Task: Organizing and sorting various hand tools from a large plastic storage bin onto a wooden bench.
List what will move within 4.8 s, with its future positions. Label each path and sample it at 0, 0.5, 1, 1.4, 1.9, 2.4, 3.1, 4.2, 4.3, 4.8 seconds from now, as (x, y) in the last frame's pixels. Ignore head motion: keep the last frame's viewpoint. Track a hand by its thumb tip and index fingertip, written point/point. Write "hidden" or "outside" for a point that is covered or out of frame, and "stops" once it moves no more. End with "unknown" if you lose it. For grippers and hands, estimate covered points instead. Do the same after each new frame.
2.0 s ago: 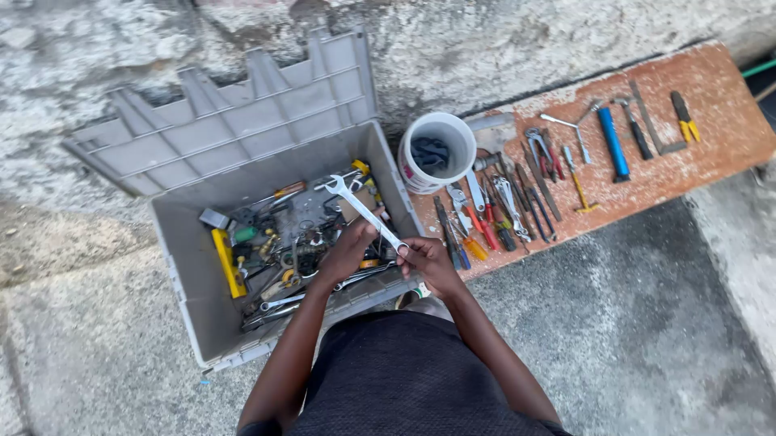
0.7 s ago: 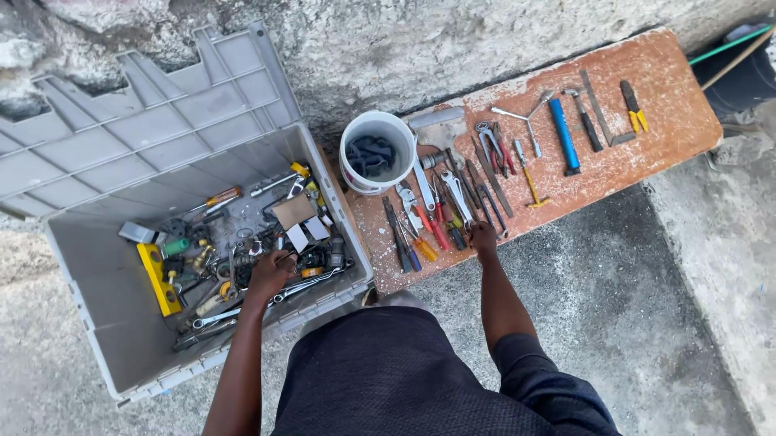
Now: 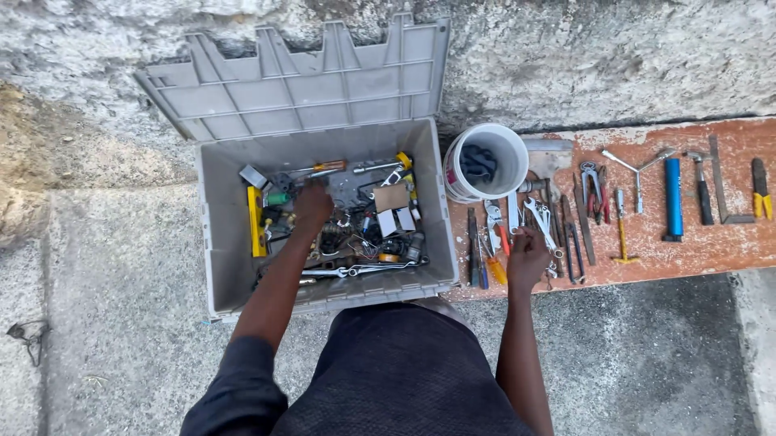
screwdriver with amber handle: (320, 167) (323, 177) (336, 193) (356, 171) (429, 232) (477, 246) (520, 245) stops
short steel tool with dark grip: hidden hidden hidden (338, 191) (338, 191) (338, 191) (338, 191) (307, 192) (307, 185) (319, 175)
left hand: (326, 192)/(319, 184) (322, 178)/(317, 164) (326, 193)/(329, 181) (356, 176)/(364, 167) (414, 240)/(409, 232) (433, 212)/(430, 237) (437, 234)/(434, 219) (335, 206)/(333, 193) (323, 200)/(322, 188) (325, 177)/(327, 163)
right hand: (521, 234)/(519, 228) (506, 233)/(504, 229) (462, 206)/(458, 201) (417, 217)/(418, 204) (432, 243)/(439, 233) (484, 261)/(489, 247) (522, 260)/(527, 254) (391, 247)/(389, 241) stops

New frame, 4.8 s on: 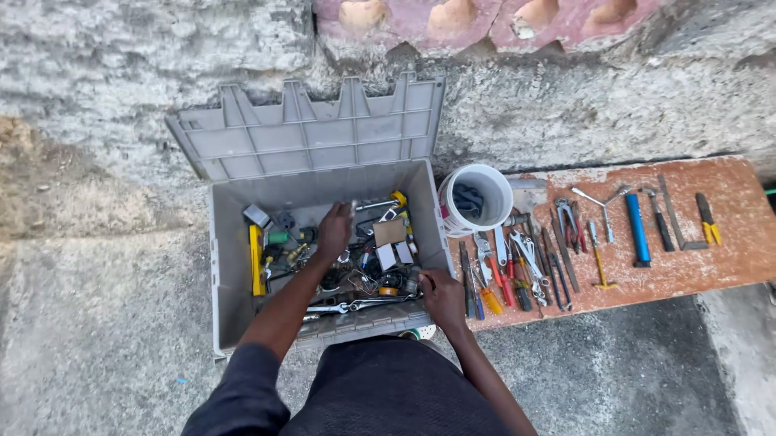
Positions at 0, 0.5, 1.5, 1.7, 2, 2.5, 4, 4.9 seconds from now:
short steel tool with dark grip: (349, 213) (451, 268) (591, 324) (602, 314) (600, 304) (586, 253) (607, 235) (607, 235)
left hand: (350, 216)/(352, 202) (440, 265)/(445, 262) (575, 318)/(570, 317) (585, 289)/(581, 285) (579, 294)/(576, 294) (575, 310)/(572, 312) (315, 255)/(318, 246) (293, 220)/(281, 216)
right hand: (420, 277)/(419, 275) (459, 271)/(462, 253) (573, 331)/(578, 324) (581, 328)/(584, 328) (580, 318)/(579, 320) (577, 269)/(578, 271) (364, 266)/(359, 263) (385, 247)/(381, 246)

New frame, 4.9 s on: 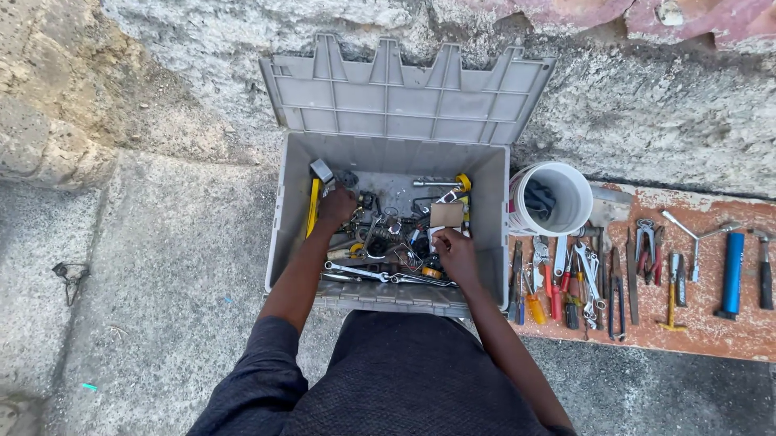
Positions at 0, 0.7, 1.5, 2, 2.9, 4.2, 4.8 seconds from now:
black caster wheel with brass stem: hidden (336, 219) (341, 216) (447, 223) (516, 257) hidden hidden
dark caster wheel: (347, 180) (347, 180) (347, 180) (347, 180) (347, 180) (342, 173) (409, 183)
left hand: (348, 190)/(336, 183) (341, 220)/(335, 199) (350, 216)/(345, 198) (446, 227)/(455, 203) (495, 278)/(507, 257) (349, 190)/(344, 181) (401, 175)/(411, 176)
right hand: (435, 239)/(432, 237) (434, 239)/(430, 238) (431, 239)/(427, 237) (443, 246)/(446, 244) (519, 267)/(516, 270) (488, 251)/(484, 252) (478, 251)/(474, 250)

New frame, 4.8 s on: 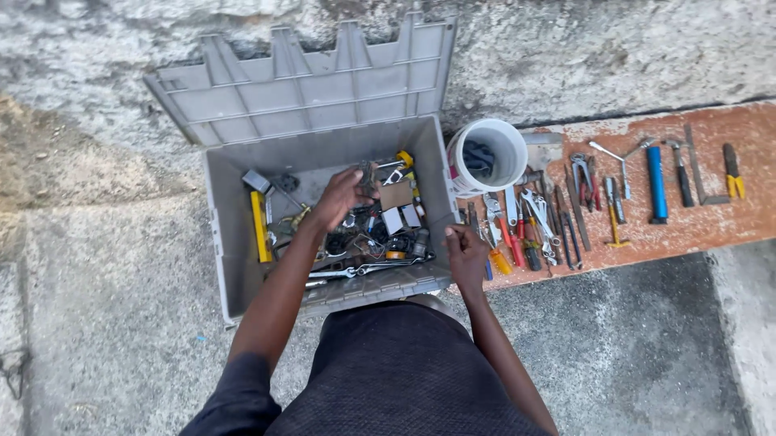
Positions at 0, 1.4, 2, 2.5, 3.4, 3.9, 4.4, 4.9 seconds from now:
dark caster wheel: (369, 179) (496, 241) (481, 243) stops
dark caster wheel with metal plate: (287, 183) (287, 183) (287, 183) (292, 183) (447, 213) (528, 252) (544, 259) (500, 266)
left hand: (359, 172)/(369, 171) (458, 193)/(468, 195) (340, 203)/(341, 203) (305, 203)/(294, 178) (431, 210)/(448, 194) (520, 241)/(523, 242) (526, 234)/(528, 261) (474, 213)/(490, 227)
right hand: (450, 230)/(447, 230) (483, 245)/(501, 240) (471, 246)/(490, 239) (501, 236)/(509, 230) (438, 236)/(467, 202) (514, 258)/(541, 231) (528, 258)/(552, 247) (488, 272)/(493, 261)

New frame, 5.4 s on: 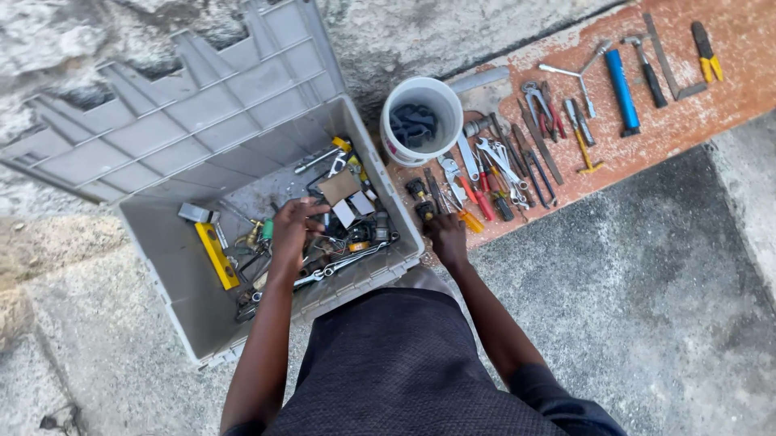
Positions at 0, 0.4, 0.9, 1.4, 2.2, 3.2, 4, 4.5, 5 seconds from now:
small cardboard box of screws: (347, 199) (347, 199) (355, 199) (357, 201) (305, 228) (324, 223) (302, 234) (294, 236) (294, 231)
left hand: (304, 202)/(313, 202) (315, 201)/(311, 200) (362, 207)/(356, 190) (355, 219)/(365, 186) (283, 192)/(285, 182) (323, 220)/(319, 197) (296, 225)/(310, 210) (298, 221)/(311, 209) (311, 215)/(321, 205)
right hand: (425, 233)/(427, 227) (427, 212)/(424, 211) (403, 219)/(399, 220) (396, 215)/(391, 213) (376, 205)/(340, 199) (379, 218)/(369, 191) (367, 209)/(353, 209) (350, 226)/(344, 224) (308, 254)/(317, 249)

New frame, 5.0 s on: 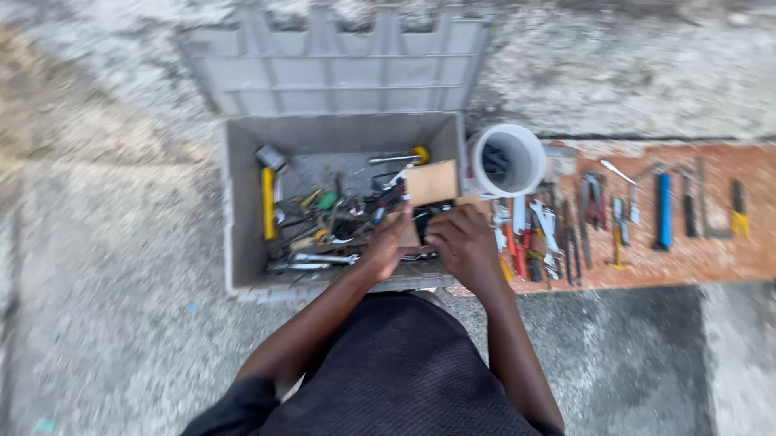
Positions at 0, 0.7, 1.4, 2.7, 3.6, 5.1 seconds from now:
small cardboard box of screws: (433, 211) (439, 205) (436, 217) (401, 211) (529, 247) (639, 254)
left hand: (408, 206)/(412, 201) (400, 196)/(417, 205) (412, 205)/(415, 207) (370, 199)/(376, 200) (514, 235)/(523, 217) (645, 243)/(640, 223)
right hand: (424, 236)/(430, 235) (416, 230)/(422, 214) (498, 204)/(493, 197) (438, 214)/(436, 180) (573, 261)/(547, 232) (624, 273)/(639, 258)

